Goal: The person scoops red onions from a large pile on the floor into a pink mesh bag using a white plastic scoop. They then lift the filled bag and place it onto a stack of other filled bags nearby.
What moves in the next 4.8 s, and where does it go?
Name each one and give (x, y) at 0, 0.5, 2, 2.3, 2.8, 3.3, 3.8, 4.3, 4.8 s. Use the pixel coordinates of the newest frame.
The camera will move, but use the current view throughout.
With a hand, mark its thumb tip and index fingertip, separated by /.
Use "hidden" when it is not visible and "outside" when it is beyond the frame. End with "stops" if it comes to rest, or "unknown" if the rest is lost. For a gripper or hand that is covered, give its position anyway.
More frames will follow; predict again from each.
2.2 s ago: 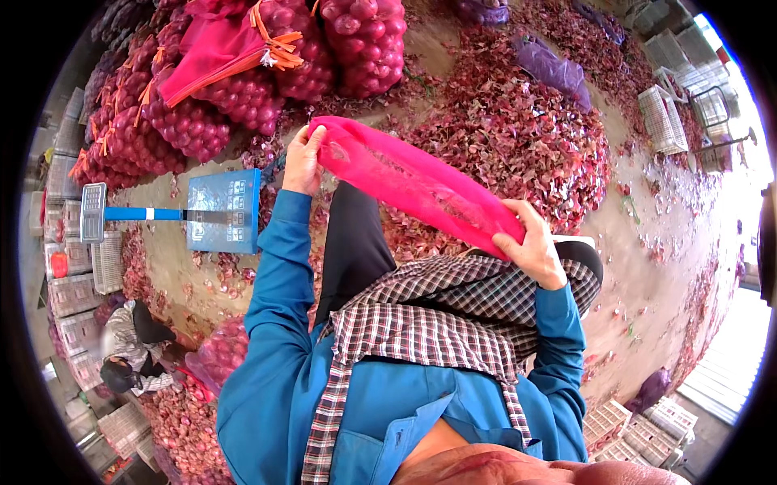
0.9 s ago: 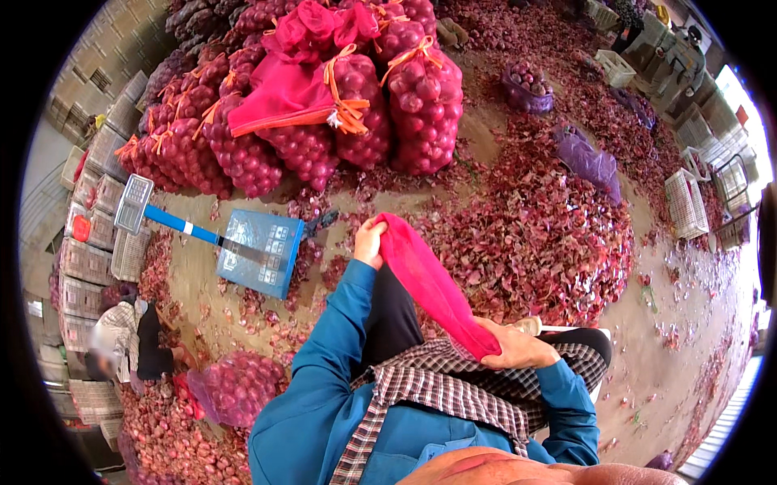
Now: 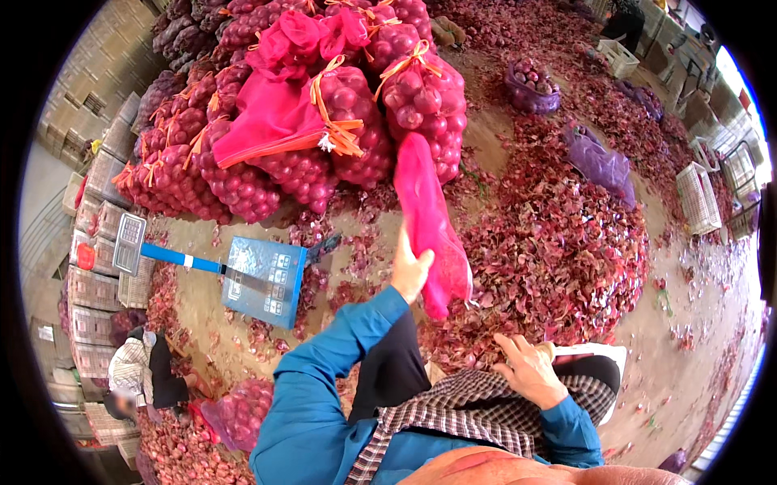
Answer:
pink mesh bag: (429, 227) (312, 29) (297, 58) (297, 58) (297, 58) (297, 58) (297, 58) hidden hidden
pink mesh bag with orange drawstring: (270, 121) (270, 121) (276, 112) (279, 112) (274, 115) (276, 117) (277, 120) (388, 157) (535, 329)
left hand: (431, 251)/(413, 217) (304, 45)/(305, 48) (314, 129)/(310, 128) (327, 125)/(313, 123) (328, 126)/(307, 121) (321, 123)/(308, 123) (324, 135)/(323, 135) (462, 224)/(461, 222) (527, 340)/(530, 322)
right hand: (499, 368)/(500, 338) (507, 340)/(507, 316) (499, 326)/(498, 302) (499, 327)/(500, 304) (497, 325)/(497, 303) (497, 324)/(498, 302) (499, 327)/(501, 305) (521, 318)/(530, 287) (532, 340)/(539, 332)

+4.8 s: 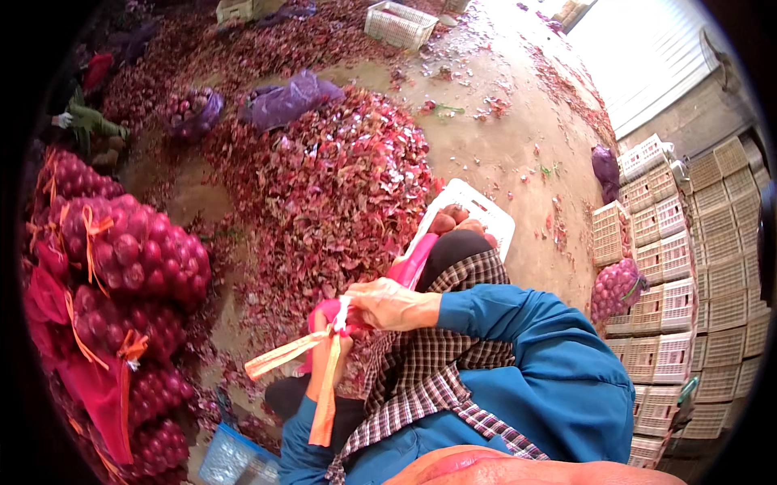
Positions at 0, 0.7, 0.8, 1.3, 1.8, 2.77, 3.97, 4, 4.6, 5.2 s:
pink mesh bag with orange drawstring: (340, 318) (364, 323) (364, 330) (371, 348) (343, 340) (393, 320) (359, 352) (357, 348) (369, 342) (370, 342)
left hand: (348, 329)/(339, 305) (320, 341)/(319, 336) (299, 362)/(295, 353) (352, 350)/(347, 340) (267, 418)/(258, 409) (325, 398)/(317, 387) (277, 416)/(266, 410) (279, 408)/(267, 405) (271, 418)/(274, 406) (271, 399)/(261, 396)
right hand: (356, 315)/(351, 305) (368, 304)/(362, 295) (370, 305)/(364, 299) (365, 339)/(359, 334) (383, 269)/(377, 266) (460, 190)/(454, 192) (428, 277)/(415, 261) (425, 277)/(413, 262) (425, 230)/(420, 230) (448, 255)/(440, 257)

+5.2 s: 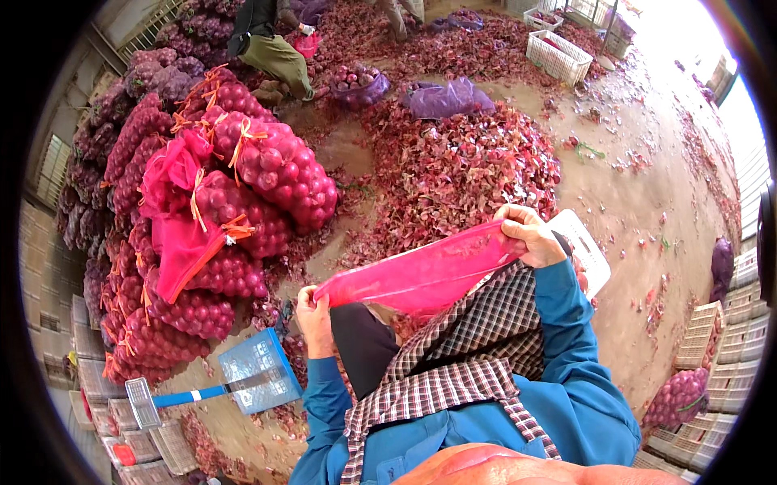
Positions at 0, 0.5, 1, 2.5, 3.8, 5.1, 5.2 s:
pink mesh bag with orange drawstring: (419, 274) (397, 288) (408, 273) (392, 284) (427, 273) (408, 274) (403, 278)
left hand: (325, 291)/(319, 285) (301, 298)/(310, 289) (290, 299)/(304, 288) (301, 295)/(297, 293) (343, 306)/(347, 314) (306, 293)/(310, 285) (309, 291)/(303, 282)
right hand: (502, 223)/(497, 224) (482, 250)/(476, 244) (504, 216)/(495, 214) (470, 253)/(467, 250) (512, 200)/(507, 194) (494, 240)/(486, 229) (489, 251)/(483, 233)

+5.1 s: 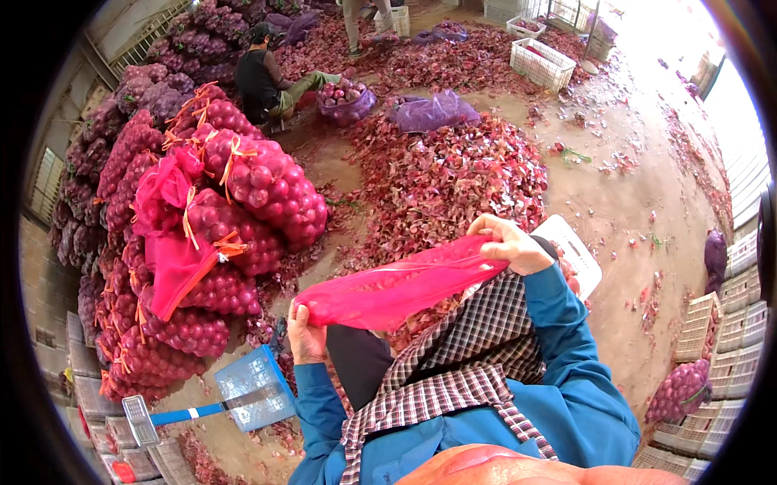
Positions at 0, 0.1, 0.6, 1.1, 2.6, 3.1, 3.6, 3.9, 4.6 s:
pink mesh bag with orange drawstring: (398, 285) (393, 289) (396, 273) (416, 276) (409, 283) (434, 267) (451, 275) (395, 293) (398, 289)
left hand: (299, 307)/(303, 299) (303, 305)/(296, 297) (312, 290)/(319, 283) (299, 292)/(327, 283) (303, 299)/(313, 290) (337, 293)/(341, 289) (357, 312)/(372, 313) (286, 300)/(293, 287) (302, 303)/(306, 293)
right hand: (481, 248)/(473, 237) (477, 259)/(471, 242) (478, 216)/(480, 210) (500, 197)/(487, 192) (471, 236)/(468, 227) (488, 211)/(479, 213) (498, 200)/(497, 194) (472, 269)/(462, 257) (475, 234)/(472, 229)

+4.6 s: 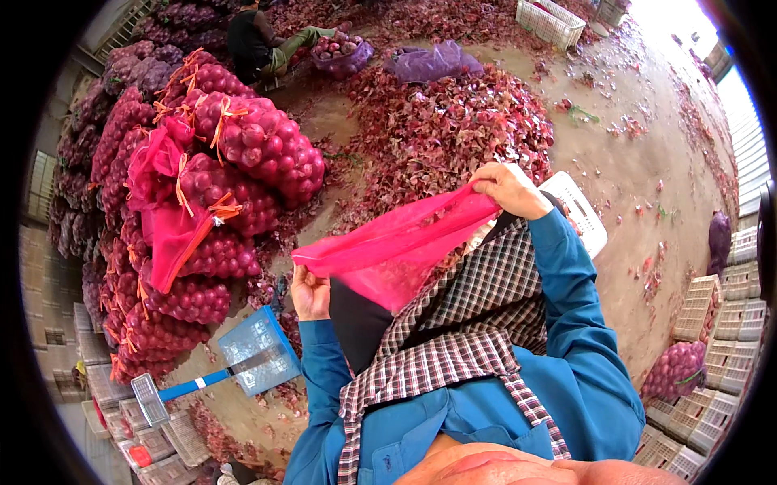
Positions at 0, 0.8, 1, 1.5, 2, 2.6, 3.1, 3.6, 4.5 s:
pink mesh bag with orange drawstring: (395, 245) (399, 229) (405, 230) (396, 224) (391, 242) (396, 237) (385, 231) (410, 204) (438, 197)
left hand: (296, 263)/(300, 252) (296, 251)/(297, 244) (308, 262)/(307, 255) (290, 250)/(306, 241) (291, 266)/(295, 254) (312, 270)/(312, 260) (275, 265)/(283, 258) (310, 236)/(308, 231) (309, 219)/(319, 233)
right hand: (476, 187)/(474, 181) (477, 190)/(466, 171) (479, 190)/(472, 174) (489, 156)/(485, 149) (477, 195)/(468, 192) (476, 171)/(469, 172) (447, 181)/(437, 169) (479, 152)/(472, 148) (504, 112)/(501, 130)

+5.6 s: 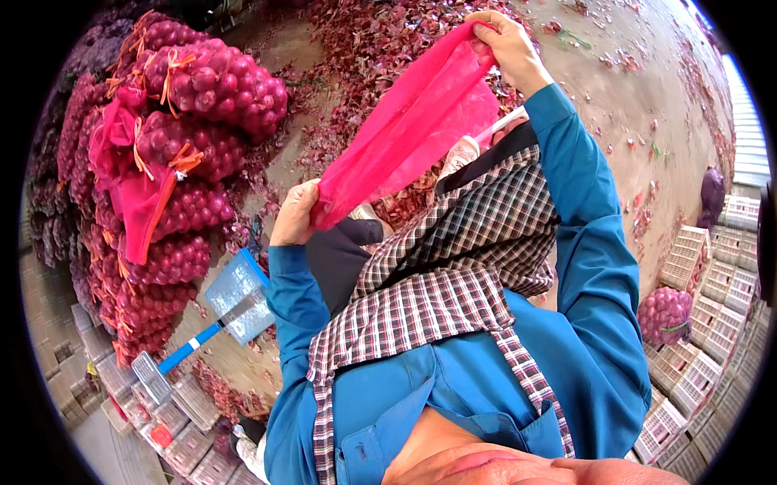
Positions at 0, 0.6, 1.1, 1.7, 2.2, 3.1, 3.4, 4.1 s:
pink mesh bag with orange drawstring: (410, 125) (361, 139) (369, 128) (376, 135) (357, 142) (402, 139) (355, 158) (370, 151)
left hand: (313, 182)/(334, 181) (258, 180)/(260, 169) (268, 174)/(272, 164) (295, 186)/(302, 177) (267, 189)/(259, 184) (321, 193)/(341, 192) (265, 188)/(268, 176) (296, 200)/(292, 195)
right hand: (476, 27)/(467, 22) (456, 61)/(451, 62) (465, 34)/(456, 30) (458, 24)/(448, 23) (449, 72)/(438, 62) (484, 23)/(471, 16) (463, 71)/(468, 79) (457, 77)/(448, 59)

